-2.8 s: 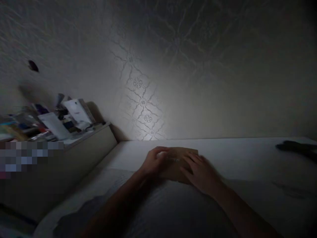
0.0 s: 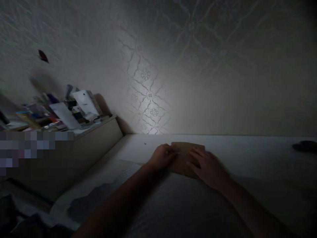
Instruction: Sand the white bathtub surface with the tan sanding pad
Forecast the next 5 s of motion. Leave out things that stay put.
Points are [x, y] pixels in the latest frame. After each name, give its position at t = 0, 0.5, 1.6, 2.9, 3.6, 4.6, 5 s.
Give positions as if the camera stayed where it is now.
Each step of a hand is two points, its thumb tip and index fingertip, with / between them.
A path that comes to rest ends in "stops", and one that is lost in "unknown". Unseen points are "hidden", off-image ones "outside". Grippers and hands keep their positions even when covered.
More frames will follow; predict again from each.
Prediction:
small metal nail: [176, 153] [175, 153] [138, 141] stops
small metal nail: hidden hidden [177, 154] [157, 142] [145, 143] stops
small metal nail: hidden hidden hidden [178, 154] [176, 152] [154, 146] [146, 144]
left hand: [175, 154]/[177, 153] [175, 153]/[175, 154] [140, 141]/[142, 140] [157, 142]/[160, 142] [173, 150]/[175, 147] [157, 145]/[158, 142] [180, 155]/[184, 155]

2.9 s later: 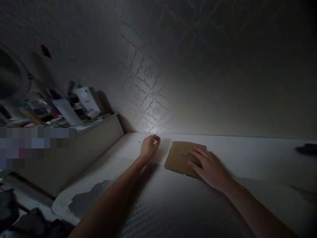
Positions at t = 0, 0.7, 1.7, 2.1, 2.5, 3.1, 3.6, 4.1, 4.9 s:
small metal nail: [158, 141] [146, 142] stops
small metal nail: [179, 153] [177, 151] [155, 145] [148, 142] stops
small metal nail: hidden hidden [182, 154] [182, 153] [163, 142] [149, 143] hidden hidden hidden
small metal nail: hidden hidden hidden hidden [183, 153] [183, 153] [183, 153] [151, 142] hidden
left hand: [158, 141]/[161, 140] [175, 149]/[177, 146] [158, 144]/[159, 141] [181, 154]/[185, 154] [163, 143]/[164, 143] [175, 150]/[179, 146] [182, 153]/[184, 154] [153, 145]/[154, 145] [185, 155]/[187, 156]

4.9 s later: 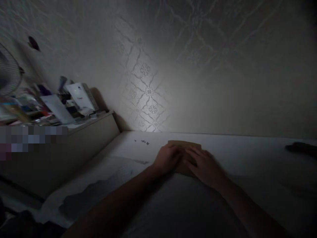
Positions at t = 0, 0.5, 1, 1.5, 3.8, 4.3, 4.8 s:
tan cardboard pad: [182, 157] [182, 157] [182, 157] [182, 157] [136, 181] [100, 162] [101, 162]
dark hammer: [307, 150] [307, 150] [307, 150] [307, 150] hidden [218, 154] [133, 147]
small metal nail: [181, 153] [181, 153] [152, 141] hidden hidden hidden hidden
left hand: [181, 154]/[183, 154] [181, 154]/[179, 156] [153, 141]/[153, 142] [164, 147]/[164, 141] [163, 214]/[162, 188] [111, 172]/[118, 163] [112, 172]/[118, 164]

